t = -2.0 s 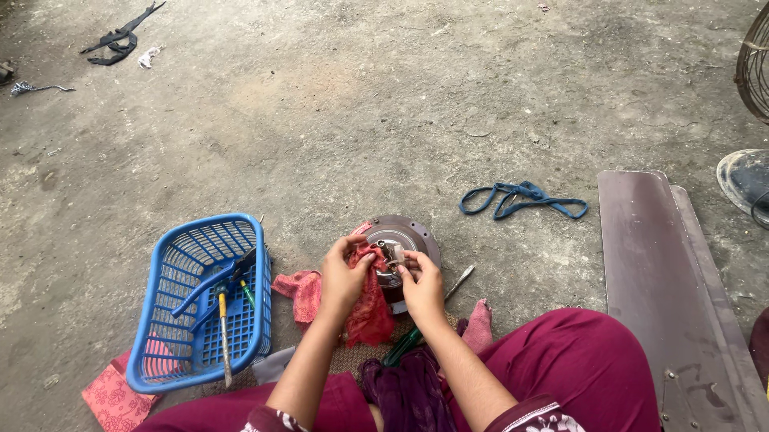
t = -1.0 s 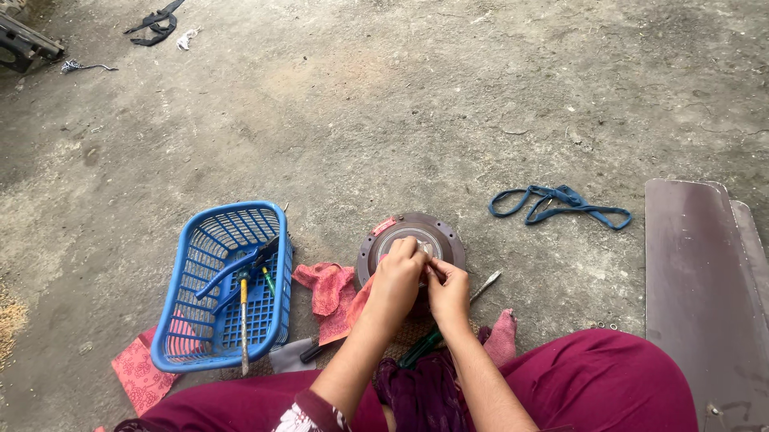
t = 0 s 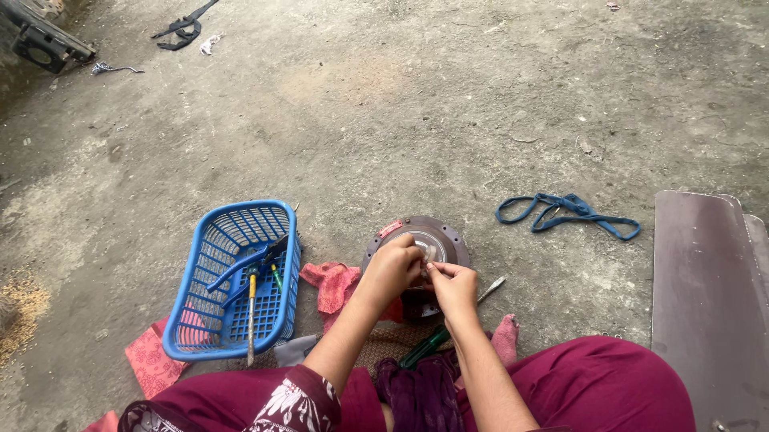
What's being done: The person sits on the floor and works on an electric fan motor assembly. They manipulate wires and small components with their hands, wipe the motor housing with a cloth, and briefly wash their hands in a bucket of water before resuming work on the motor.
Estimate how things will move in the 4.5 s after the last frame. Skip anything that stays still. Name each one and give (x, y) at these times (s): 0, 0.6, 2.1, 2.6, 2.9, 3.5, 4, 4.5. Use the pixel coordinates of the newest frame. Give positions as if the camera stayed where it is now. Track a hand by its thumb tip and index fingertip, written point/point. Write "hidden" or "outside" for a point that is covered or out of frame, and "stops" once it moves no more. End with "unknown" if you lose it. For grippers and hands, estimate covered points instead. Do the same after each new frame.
red wiping cloth: (393, 307) (392, 307) (392, 283) (372, 292) (355, 286) (329, 297) (358, 322) (374, 336)
left hand: (421, 264)/(421, 257) (417, 259)/(416, 249) (375, 236)/(373, 230) (352, 248)/(352, 237) (339, 258)/(337, 243) (321, 287)/(328, 266) (350, 287)/(360, 290) (383, 310)/(382, 307)
right hand: (429, 264)/(427, 262) (428, 263)/(426, 261) (431, 264)/(426, 255) (389, 280)/(403, 256) (374, 288)/(365, 266) (344, 285)/(348, 258) (386, 289)/(386, 282) (389, 309)/(380, 292)

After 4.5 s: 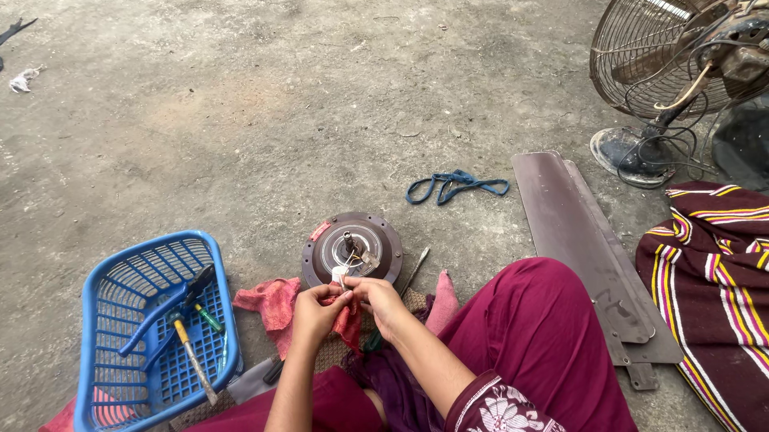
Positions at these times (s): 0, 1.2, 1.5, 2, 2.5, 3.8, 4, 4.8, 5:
red wiping cloth: (347, 320) (339, 327) (335, 333) (315, 295) (152, 327) outside outside outside outside
left hand: (351, 293)/(347, 293) (340, 304)/(336, 297) (335, 310)/(331, 306) (307, 260)/(305, 257) (146, 297)/(154, 288) outside outside outside outside
right hand: (355, 291)/(340, 281) (349, 290)/(345, 281) (349, 290)/(346, 284) (335, 286)/(322, 290) (190, 334)/(170, 309) outside outside outside outside

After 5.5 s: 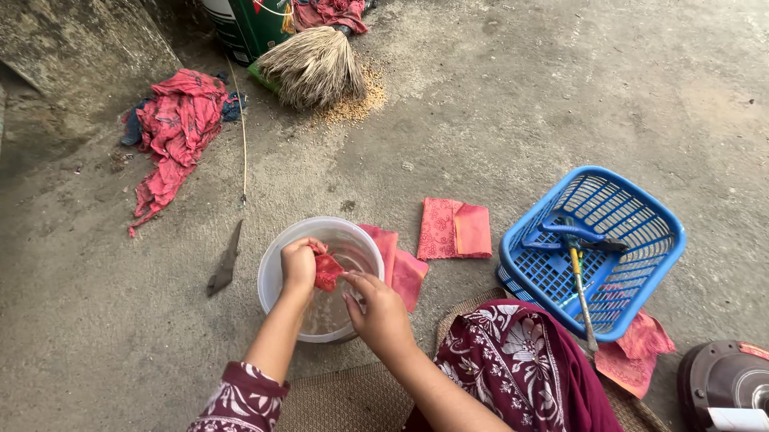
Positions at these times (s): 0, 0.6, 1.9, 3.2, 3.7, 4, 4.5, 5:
red wiping cloth: (326, 271) (333, 270) (332, 272) (330, 275) (332, 275) (333, 275) (336, 275) (526, 273)
left hand: (315, 250)/(326, 248) (338, 247)/(338, 253) (343, 264)/(351, 255) (336, 271)/(336, 257) (330, 253)/(336, 274) (330, 250)/(333, 275) (339, 271)/(332, 257) (531, 277)/(540, 259)
right hand: (349, 299)/(344, 277) (375, 280)/(370, 266) (363, 290)/(352, 281) (356, 294)/(358, 279) (359, 294)/(358, 280) (361, 294)/(359, 281) (393, 290)/(392, 251) (568, 288)/(591, 245)

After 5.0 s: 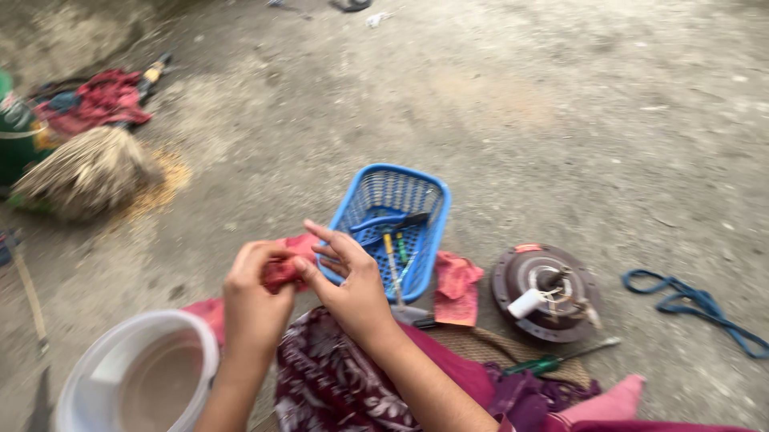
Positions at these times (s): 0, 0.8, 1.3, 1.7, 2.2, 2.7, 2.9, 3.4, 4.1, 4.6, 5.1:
red wiping cloth: (284, 271) (533, 271) (533, 287) (532, 273) (556, 283) (545, 289) (536, 265) (543, 278) (584, 266) (589, 270) (581, 272)
white capacitor with wires: (525, 304) (525, 304) (533, 301) (528, 297) (537, 297) (547, 297) (552, 296) (552, 296) hidden hidden hidden
left hand: (292, 272)/(287, 256) (541, 280)/(536, 260) (537, 296)/(544, 277) (533, 282)/(539, 260) (544, 286)/(569, 273) (532, 290)/(556, 274) (525, 276)/(546, 257) (539, 280)/(543, 275) (567, 274)/(595, 259) (580, 278)/(592, 265) (569, 283)/(582, 270)
right hand: (301, 267)/(309, 228) (567, 326)/(565, 323) (533, 319)/(541, 310) (543, 317)/(542, 316) (554, 308)/(548, 305) (552, 315)/(548, 317) (585, 324)/(590, 329) (596, 291)/(595, 284) (581, 310)/(598, 281) (585, 304)/(589, 280) (588, 303)/(582, 278)

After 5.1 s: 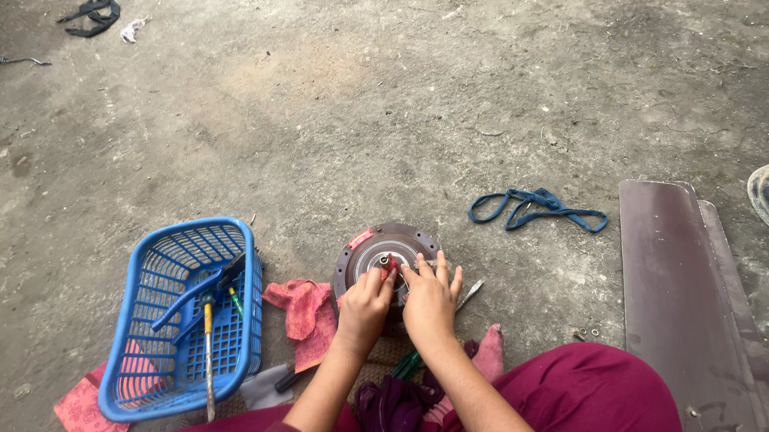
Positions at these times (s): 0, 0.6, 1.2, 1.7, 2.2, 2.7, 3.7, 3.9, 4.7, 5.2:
red wiping cloth: (390, 269) (373, 272) (393, 251) (401, 258) (404, 250) (425, 246) (415, 235) (374, 236) (353, 224) (321, 169)
left hand: (384, 286)/(390, 266) (369, 278)/(384, 253) (389, 261)/(393, 256) (393, 266)/(397, 258) (404, 262)/(399, 249) (423, 255)/(422, 252) (416, 235)/(419, 236) (366, 241)/(371, 236) (351, 227)/(352, 219) (326, 173)/(325, 160)
right hand: (415, 292)/(403, 266) (411, 284)/(403, 271) (388, 323)/(405, 282) (394, 321)/(403, 282) (392, 323)/(403, 282) (387, 326)/(400, 284) (364, 341)/(397, 278) (366, 337)/(399, 272) (378, 327)/(400, 266) (378, 327)/(400, 265)

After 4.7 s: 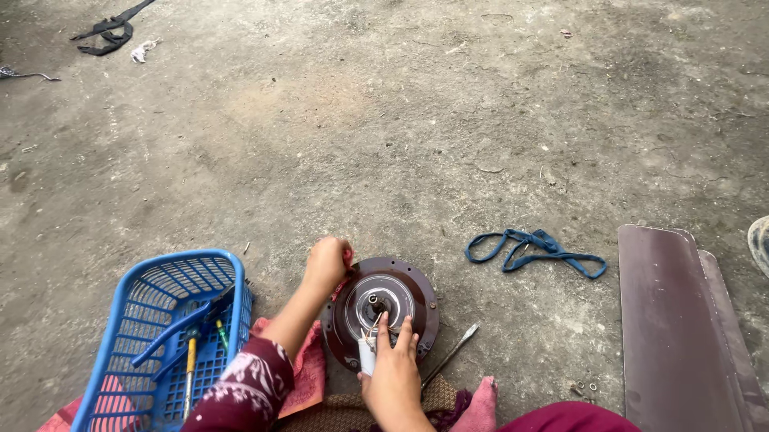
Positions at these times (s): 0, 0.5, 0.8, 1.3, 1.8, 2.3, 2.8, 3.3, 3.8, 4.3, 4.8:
red wiping cloth: (346, 259) (315, 207) (345, 278) (350, 277) (335, 319) (327, 319) (343, 312) (352, 292) (340, 349) (345, 352) (338, 345)
white capacitor with wires: (367, 354) (367, 352) (366, 353) (364, 353) (364, 358) (365, 362) (363, 362) (371, 358) (371, 360) (372, 356) (383, 351)
left hand: (344, 262)/(345, 254) (319, 211)/(319, 197) (341, 281)/(349, 264) (343, 273)/(346, 273) (333, 313)/(340, 301) (325, 318)/(329, 312) (342, 321)/(345, 304) (357, 299)/(359, 283) (337, 354)/(344, 339) (339, 361)/(338, 349) (343, 354)/(334, 345)
right hand: (363, 378)/(389, 312) (363, 377)/(389, 312) (363, 374)/(389, 309) (362, 376)/(387, 312) (359, 380)/(387, 315) (360, 385)/(386, 319) (361, 387)/(384, 322) (372, 380)/(381, 318) (371, 385)/(383, 320) (373, 382)/(386, 319) (396, 372)/(391, 327)

